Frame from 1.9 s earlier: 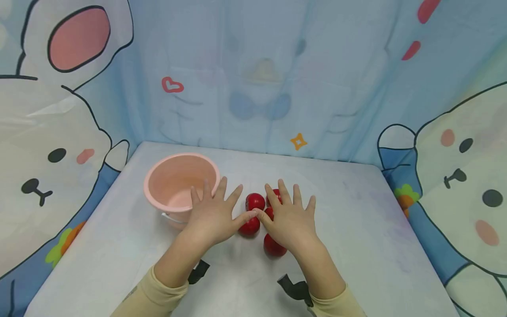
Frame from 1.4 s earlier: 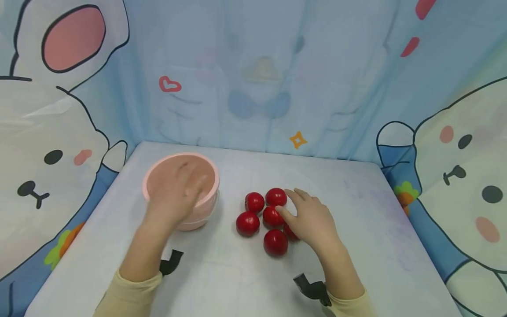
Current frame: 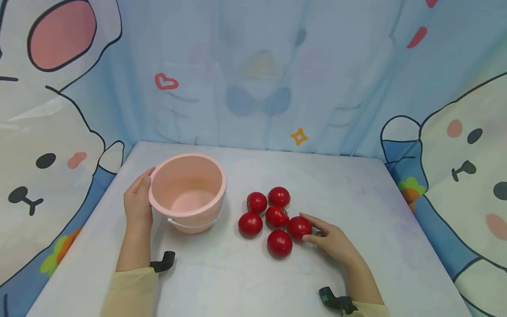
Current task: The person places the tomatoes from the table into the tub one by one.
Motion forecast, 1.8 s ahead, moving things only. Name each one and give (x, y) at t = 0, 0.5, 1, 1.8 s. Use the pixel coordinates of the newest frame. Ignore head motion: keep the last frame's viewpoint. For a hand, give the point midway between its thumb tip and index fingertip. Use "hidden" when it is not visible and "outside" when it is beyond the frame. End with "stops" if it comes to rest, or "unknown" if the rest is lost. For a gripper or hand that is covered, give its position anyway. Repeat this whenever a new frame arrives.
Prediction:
red tomato: (299, 228) (306, 220) (276, 176) hidden
right hand: (313, 223) (321, 215) (292, 172) unknown

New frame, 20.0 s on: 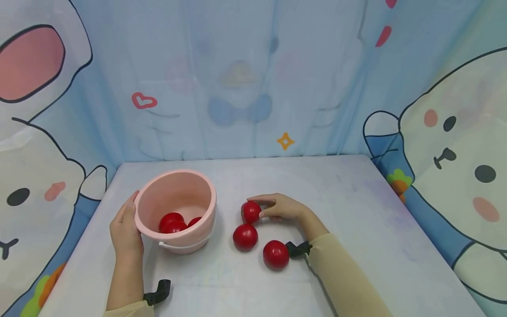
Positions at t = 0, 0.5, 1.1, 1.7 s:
red tomato: (251, 212) (256, 200) (251, 173) hidden
right hand: (268, 207) (272, 193) (269, 167) unknown

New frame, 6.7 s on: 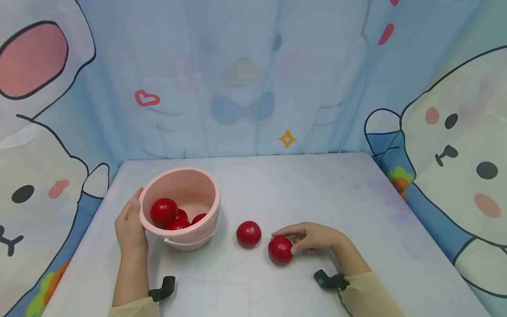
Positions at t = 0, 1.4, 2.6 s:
red tomato: (280, 249) (280, 216) hidden
right hand: (294, 241) (294, 208) unknown

